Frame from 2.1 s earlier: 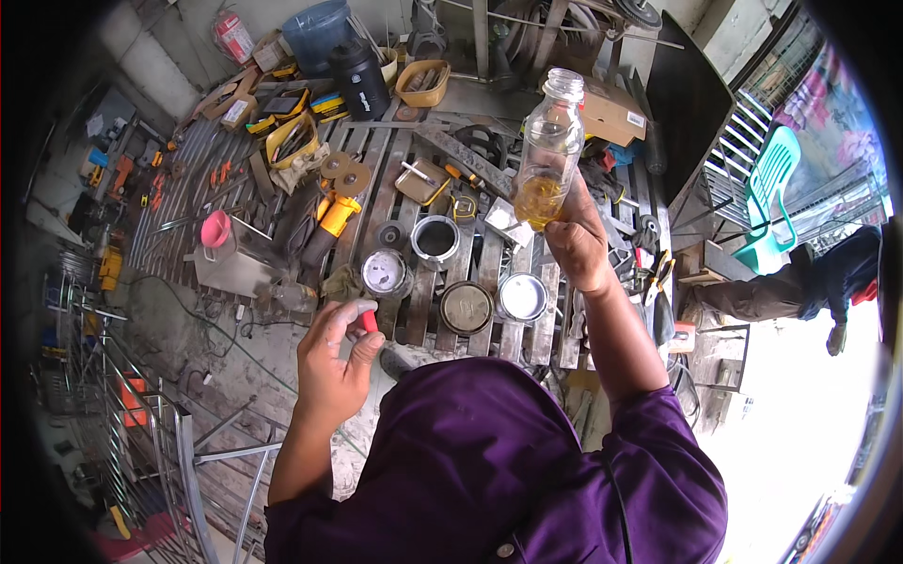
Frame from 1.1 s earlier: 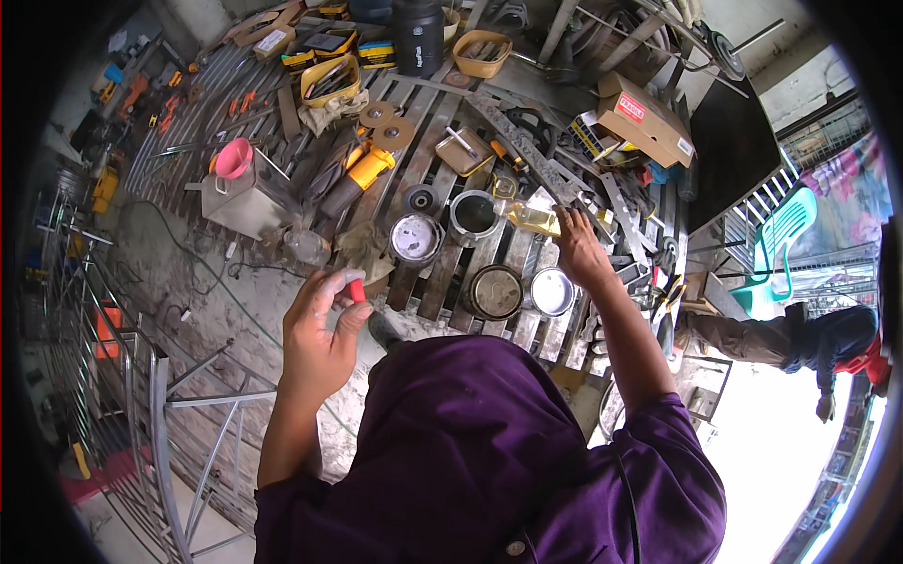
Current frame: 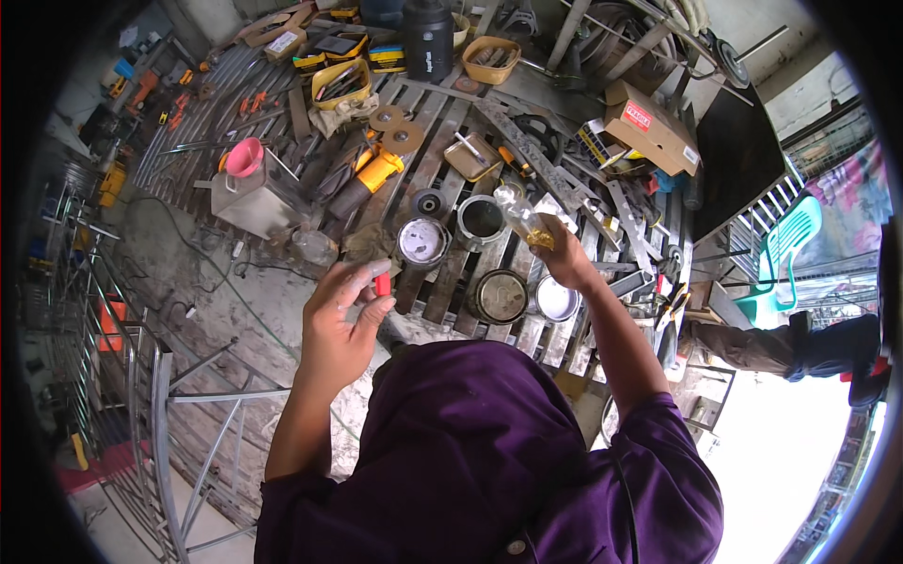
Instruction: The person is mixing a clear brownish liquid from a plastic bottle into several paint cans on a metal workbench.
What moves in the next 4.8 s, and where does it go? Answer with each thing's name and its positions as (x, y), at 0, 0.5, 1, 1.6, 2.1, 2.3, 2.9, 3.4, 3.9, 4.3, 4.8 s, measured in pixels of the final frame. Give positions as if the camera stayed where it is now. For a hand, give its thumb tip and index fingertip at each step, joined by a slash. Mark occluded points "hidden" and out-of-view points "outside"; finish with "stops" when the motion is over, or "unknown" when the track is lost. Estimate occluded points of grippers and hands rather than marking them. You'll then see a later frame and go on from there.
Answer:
small plastic bottle of amber liquid: (523, 217) (569, 228) (625, 270) (493, 438) (370, 496) (344, 512) (371, 520) (497, 442) (598, 294) (592, 313) (594, 298)
red bottle cap: (382, 283) (570, 163) (651, 243) (479, 475) (309, 537) (284, 535) (327, 556) (536, 387) (610, 295) (606, 316) (612, 299)
left hand: (394, 300)/(385, 264) (568, 187)/(567, 141) (599, 247)/(607, 214) (445, 450)/(405, 402) (336, 515)/(308, 488) (312, 520)/(295, 493) (345, 530)/(337, 515) (472, 469)/(489, 436) (407, 346)/(396, 292) (329, 319)/(310, 300) (330, 284)/(303, 266)
right hand: (534, 248)/(541, 218) (558, 278)/(537, 215) (585, 294)/(638, 249) (509, 427)/(458, 387) (404, 487)/(376, 450) (378, 500)/(354, 465) (398, 514)/(372, 468) (488, 461)/(467, 438) (581, 304)/(597, 286) (573, 327)/(598, 305) (539, 262)/(544, 247)

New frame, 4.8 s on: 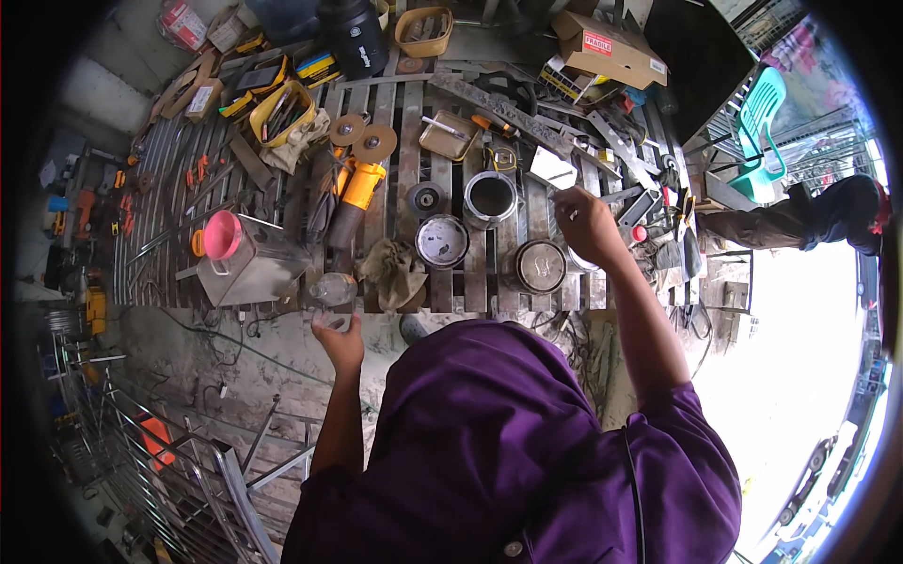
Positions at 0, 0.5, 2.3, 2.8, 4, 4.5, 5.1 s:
open can of dark paint: (491, 197) (499, 196) (455, 237) (450, 234) (456, 236) (471, 226) (472, 205)
cloudy clear plastic bottle: (332, 289) (332, 289) (364, 241) (363, 228) (393, 220) (398, 223) (365, 263)
left hand: (356, 314)/(321, 308) (365, 345)/(335, 338) (341, 280)/(339, 209) (319, 261)/(339, 190) (383, 234)/(395, 190) (373, 258)/(373, 192) (397, 286)/(342, 249)
right hand: (557, 220)/(556, 203) (502, 230)/(501, 176) (469, 280)/(463, 194) (463, 277)/(457, 194) (464, 279)/(467, 196) (479, 275)/(478, 188) (469, 247)/(476, 168)

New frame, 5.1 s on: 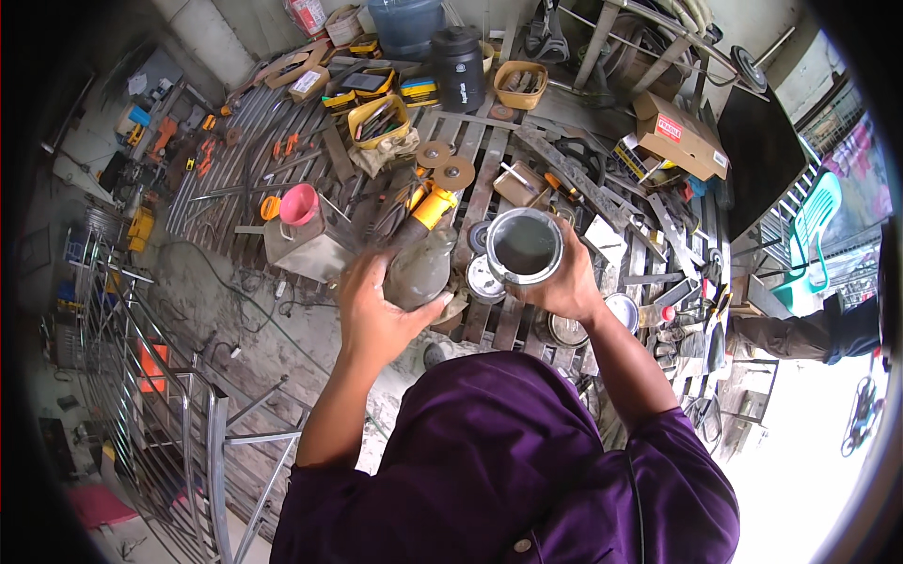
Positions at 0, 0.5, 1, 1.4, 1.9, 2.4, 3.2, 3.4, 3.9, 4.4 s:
open can of dark paint: (525, 247) (535, 242) (536, 238) (542, 250) (542, 242) (545, 247) (536, 252) (533, 252) (526, 249) (529, 243)
cloudy clear plastic bottle: (419, 269) (380, 331) (379, 335) (383, 345) (381, 348) (382, 355) (379, 364) stops
left hand: (441, 296)/(405, 248) (406, 345)/(368, 316) (406, 348)/(369, 322) (409, 356)/(373, 331) (410, 361)/(374, 337) (409, 365)/(374, 341) (408, 372)/(373, 350) stops
right hand: (512, 283)/(537, 217) (524, 280)/(541, 216) (521, 274)/(544, 208) (529, 287)/(546, 220) (531, 285)/(548, 213) (535, 288)/(541, 223) (529, 290)/(534, 224) (526, 291)/(534, 225) (521, 290)/(531, 222) (522, 284)/(531, 218)

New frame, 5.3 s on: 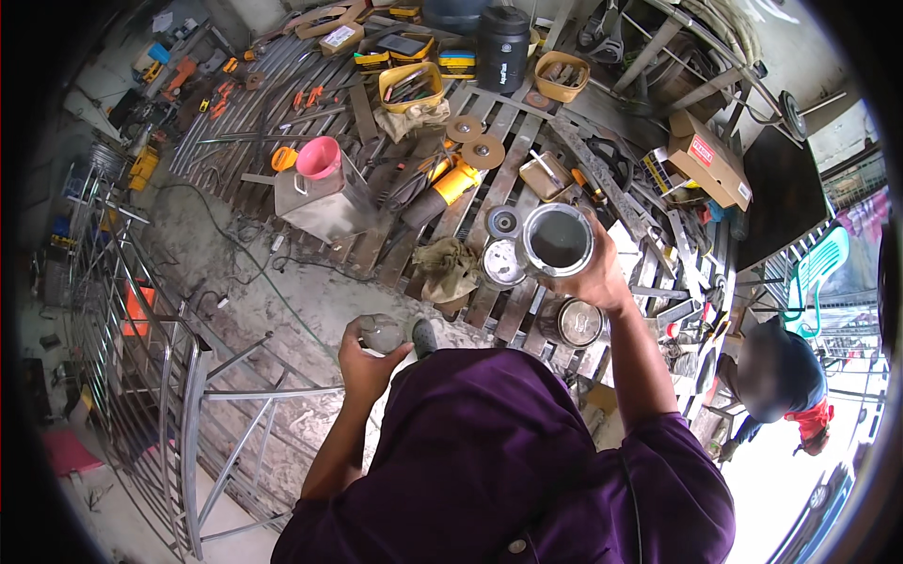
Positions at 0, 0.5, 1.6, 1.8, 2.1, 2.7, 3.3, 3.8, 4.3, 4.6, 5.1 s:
open can of dark paint: (559, 240) (559, 239) (563, 236) (565, 237) (564, 233) (546, 223) (519, 237) (529, 236) (547, 218) (546, 211) (548, 207)
cloudy clear plastic bottle: (380, 333) (377, 334) (381, 330) (381, 326) (374, 301) (354, 246) stops
left hand: (409, 344)/(374, 321) (409, 345)/(374, 321) (408, 341)/(376, 319) (407, 337)/(375, 314) (405, 314)/(369, 288) (385, 253)/(350, 242) (359, 276)/(345, 259) (317, 247)/(336, 240) (335, 242)/(338, 243) (316, 247)/(330, 240) (321, 248)/(330, 249)
right hand: (546, 274)/(563, 210) (545, 273)/(561, 211) (551, 276)/(560, 211) (552, 273)/(563, 210) (549, 271)/(558, 210) (529, 261)/(550, 203) (499, 267)/(532, 212) (509, 268)/(548, 212) (533, 249)/(565, 195) (532, 246)/(561, 188) (535, 242)/(564, 182)

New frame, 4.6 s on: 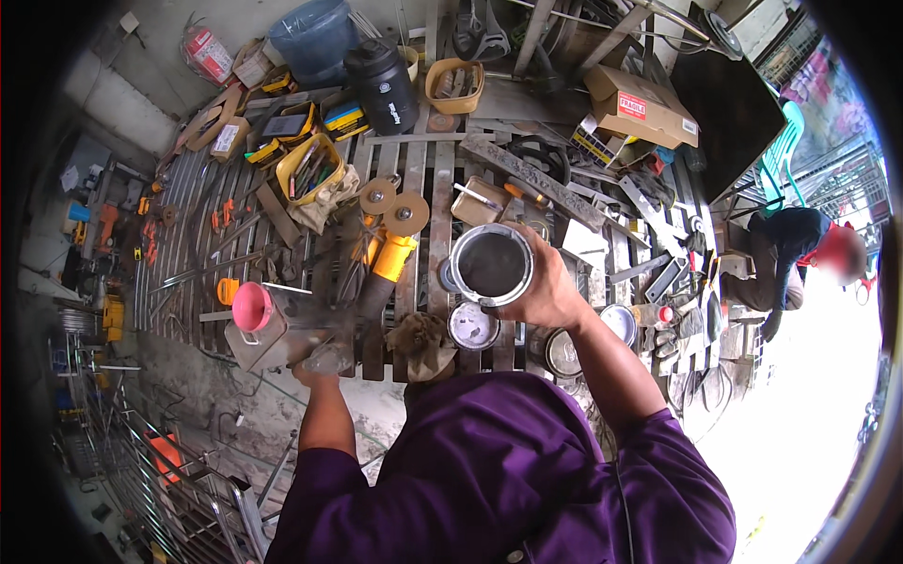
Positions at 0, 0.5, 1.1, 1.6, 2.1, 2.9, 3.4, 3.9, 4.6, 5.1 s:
open can of dark paint: (492, 264) (493, 261) (501, 263) (505, 261) (507, 264) (509, 259) (510, 254) (507, 253) (511, 257) (518, 254)
left hand: (301, 348)/(310, 335) (305, 348)/(313, 347) (306, 349)/(315, 342) (305, 348)/(316, 338) (302, 347)/(314, 334) (297, 356)/(302, 336) (323, 359)/(310, 346) (312, 364)/(319, 348) (300, 362)/(299, 345) (325, 353)/(320, 338)
right hand: (492, 307)/(500, 229) (494, 305)/(500, 224) (502, 301)/(509, 223) (502, 299)/(512, 219) (504, 304)/(510, 226) (509, 303)/(510, 223) (508, 298)/(515, 218) (504, 304)/(508, 225) (508, 302)/(512, 223) (513, 301)/(517, 226)

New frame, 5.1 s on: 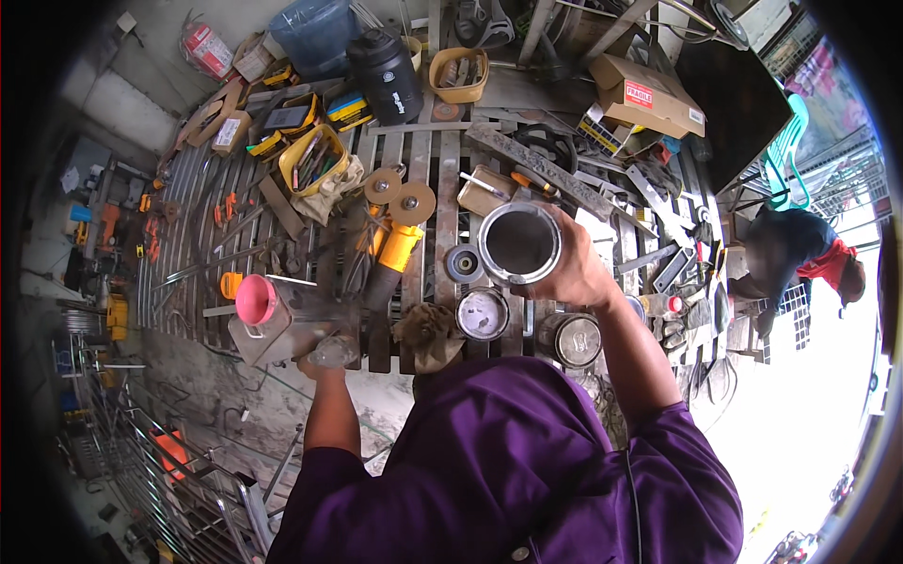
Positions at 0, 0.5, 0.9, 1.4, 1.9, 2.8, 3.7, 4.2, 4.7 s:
open can of dark paint: (519, 243) (509, 253) (506, 249) (502, 246) (505, 246) (514, 255) (535, 252) (537, 241) (540, 238)
left hand: (324, 353)/(317, 338) (330, 352)/(321, 346) (323, 357)/(314, 350) (325, 365)/(316, 355) (328, 338)/(319, 327) (297, 354)/(301, 339) (298, 348)/(305, 337) (300, 342)/(307, 333) (304, 337)/(311, 330)
right hand: (517, 292)/(516, 214) (509, 296)/(510, 217) (505, 292)/(511, 214) (499, 289)/(507, 210) (504, 294)/(508, 216) (515, 293)/(515, 217) (526, 286)/(543, 208) (516, 284)/(552, 189) (524, 282)/(546, 211)

